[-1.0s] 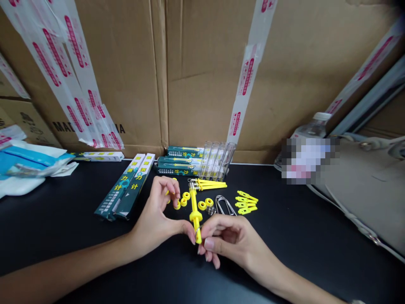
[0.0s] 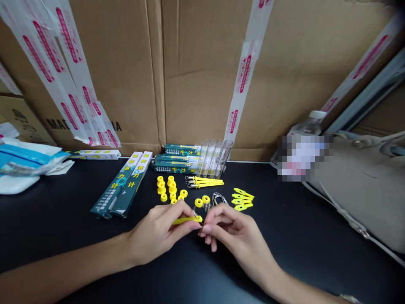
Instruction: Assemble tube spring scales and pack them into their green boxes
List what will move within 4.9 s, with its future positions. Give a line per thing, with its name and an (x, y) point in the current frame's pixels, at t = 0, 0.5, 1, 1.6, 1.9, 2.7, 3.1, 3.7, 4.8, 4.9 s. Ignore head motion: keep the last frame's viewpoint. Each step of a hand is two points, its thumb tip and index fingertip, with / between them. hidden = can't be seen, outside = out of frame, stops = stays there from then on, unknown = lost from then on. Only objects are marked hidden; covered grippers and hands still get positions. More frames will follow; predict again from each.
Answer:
yellow rod with spring and collar: (181, 221) (181, 225) (190, 218) (193, 223) (191, 218) (193, 220) (191, 215) (190, 217) (191, 214) (193, 214)
metal wire hook: (199, 220) (196, 219) (194, 218) (193, 220) (191, 214) (197, 222) (195, 220) (195, 224) (196, 216) (198, 214)
left hand: (195, 223)/(193, 223) (196, 227)/(185, 232) (195, 216)/(194, 229) (194, 224)/(185, 241) (191, 219)/(181, 237) (192, 210)/(181, 234) (190, 205)/(184, 232) (189, 209)/(185, 234) (188, 208)/(185, 236) (192, 208)/(186, 240)
right hand: (200, 226)/(206, 226) (199, 227)/(202, 229) (203, 219)/(204, 225) (210, 224)/(198, 226) (197, 230)/(197, 228) (206, 226)/(198, 232) (205, 222)/(195, 226) (188, 234)/(206, 241) (203, 225)/(198, 224) (205, 221)/(200, 219)

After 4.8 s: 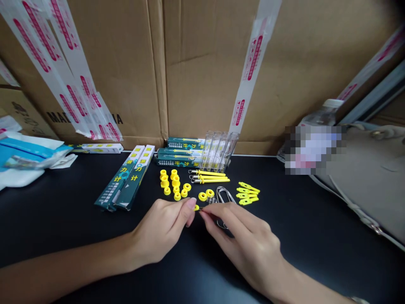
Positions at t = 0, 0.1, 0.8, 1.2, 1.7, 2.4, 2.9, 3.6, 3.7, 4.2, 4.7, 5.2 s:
yellow rod with spring and collar: (196, 208) (198, 208) (195, 215) (196, 213) (193, 215) (194, 215) (194, 207) (179, 243) (198, 210) (202, 212) (185, 244) (184, 240)
left hand: (193, 202)/(189, 229) (196, 202)/(190, 234) (195, 198)/(191, 231) (196, 199)/(189, 231) (194, 199)/(185, 236) (197, 198)/(187, 235) (193, 198)/(186, 229) (202, 211)/(197, 230) (201, 210)/(191, 234) (201, 211)/(194, 234) (209, 210)/(199, 227) (205, 209)/(195, 242)
right hand: (208, 219)/(203, 218) (210, 215)/(204, 213) (204, 213)/(203, 221) (211, 212)/(201, 217) (209, 216)/(203, 229) (203, 218)/(217, 227) (204, 224)/(203, 212) (216, 223)/(202, 209) (215, 223)/(204, 216) (212, 219)/(212, 227) stops

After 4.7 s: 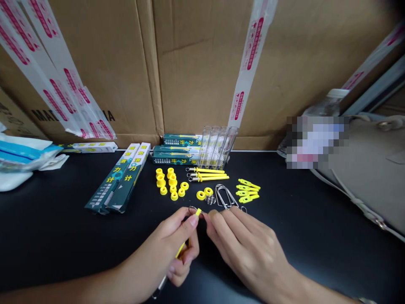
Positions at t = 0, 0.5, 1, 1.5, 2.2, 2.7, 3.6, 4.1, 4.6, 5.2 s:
yellow rod with spring and collar: (181, 249) (180, 246) (181, 252) (182, 254) (182, 255) (196, 223) (187, 221) (174, 200) (182, 205) (195, 189)
metal wire hook: (194, 208) (194, 209) (191, 211) (188, 214) (186, 214) (194, 210) (213, 205) (208, 209) (210, 243) (218, 237)
left hand: (207, 212)/(197, 229) (203, 211)/(192, 246) (205, 213)/(193, 241) (190, 217)/(195, 237) (191, 220)/(192, 245) (196, 226)/(189, 260) (198, 222)/(201, 219) (180, 205)/(187, 205) (193, 220)/(214, 205) (194, 197)/(190, 189)
right hand: (210, 222)/(209, 229) (209, 224)/(208, 229) (205, 227)/(206, 236) (204, 229)/(202, 232) (205, 231)/(199, 227) (201, 222)/(204, 235) (209, 210)/(210, 212) (211, 214)/(214, 212) (194, 226)/(195, 220) (201, 213)/(201, 223)

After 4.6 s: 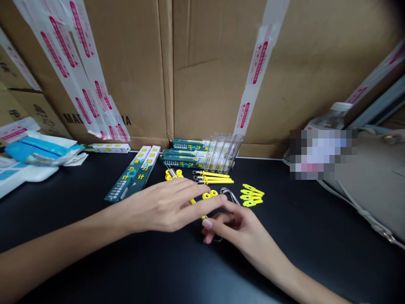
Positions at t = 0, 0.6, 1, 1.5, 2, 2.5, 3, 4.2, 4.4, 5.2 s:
yellow rod with spring and collar: (192, 201) (203, 187) (189, 187) (184, 190) (180, 190) (177, 188) (179, 191) (186, 212) (193, 210) (196, 218)
metal wire hook: (216, 236) (223, 231) (207, 225) (198, 228) (188, 227) (185, 218) (181, 221) (170, 243) hidden hidden
flat yellow plastic hanger tab: (251, 188) (251, 188) (251, 188) (251, 188) (251, 188) (251, 188) (251, 188) (227, 190) (213, 199) (208, 219)
left hand: (202, 212)/(220, 202) (202, 194)/(199, 187) (199, 191)/(205, 193) (190, 189)/(200, 188) (186, 186)/(196, 192) (182, 185)/(192, 190) (185, 186)/(194, 184) (195, 203)/(205, 200) (196, 207)/(207, 206) (196, 222)/(192, 238)
right hand: (202, 220)/(202, 216) (208, 209)/(208, 218) (196, 212)/(191, 209) (190, 218)/(191, 202) (215, 202)/(209, 202) (217, 197)/(211, 199) (237, 181)/(228, 179) (230, 195)/(222, 189) (219, 204)/(211, 195) (211, 225)/(203, 215)

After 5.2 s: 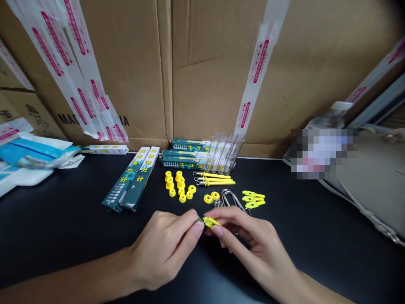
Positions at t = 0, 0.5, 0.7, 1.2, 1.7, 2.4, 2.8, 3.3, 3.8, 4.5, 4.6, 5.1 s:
yellow rod with spring and collar: (198, 222) (198, 221) (198, 220) (193, 221) (194, 224) (148, 219) (149, 219) (148, 219) (148, 218) (147, 224) (146, 227) (203, 223)
metal wire hook: hidden hidden hidden (154, 209) (151, 209) (155, 207) (157, 212) (158, 212) (156, 211) (152, 214) (152, 214) (152, 235)
flat yellow plastic hanger tab: (211, 223) (213, 220) (215, 219) (209, 226) (209, 223) (216, 231) (211, 229) (212, 234) (223, 221) (228, 226) (227, 226) (225, 222)
left hand: (199, 226)/(195, 244) (198, 224)/(195, 241) (199, 223)/(193, 241) (195, 222)/(194, 233) (189, 223)/(190, 238) (191, 228)/(192, 246) (190, 232)/(193, 245) (191, 234)/(192, 247) (190, 232)/(192, 246) (202, 226)/(205, 222) (204, 227)/(206, 222) (202, 226)/(202, 240)
right hand: (215, 230)/(206, 220) (215, 225)/(207, 220) (213, 226)/(207, 218) (208, 234)/(202, 223) (210, 228)/(202, 224) (218, 228)/(210, 234) (216, 229)/(213, 232) (220, 233)/(215, 238) (227, 224)/(220, 223) (210, 231)/(210, 236) (210, 227)/(211, 237) (211, 223)/(207, 230)

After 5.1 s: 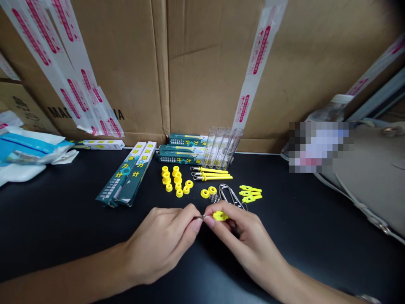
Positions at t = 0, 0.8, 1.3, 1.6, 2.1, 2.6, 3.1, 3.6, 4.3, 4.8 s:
yellow rod with spring and collar: (199, 218) (176, 255) (180, 245) (195, 212) (186, 230) (182, 231) (183, 233) (201, 237) (184, 259) (175, 265)
metal wire hook: (147, 230) (147, 281) hidden hidden hidden hidden hidden hidden hidden (152, 287)
left hand: (198, 221)/(198, 234) (205, 217)/(206, 250) (206, 218)/(201, 254) (192, 209)/(192, 235) (196, 221)/(199, 216) (199, 216)/(196, 214) (204, 221)/(201, 223) (207, 219)/(207, 229) (213, 227)/(210, 234) (209, 229)/(203, 234)
right hand: (206, 218)/(203, 225) (206, 218)/(206, 230) (206, 221)/(206, 236) (219, 218)/(202, 204) (217, 218)/(210, 214) (208, 217)/(201, 220) (206, 218)/(202, 223) (211, 218)/(211, 231) (213, 217)/(212, 230) (211, 218)/(209, 230)

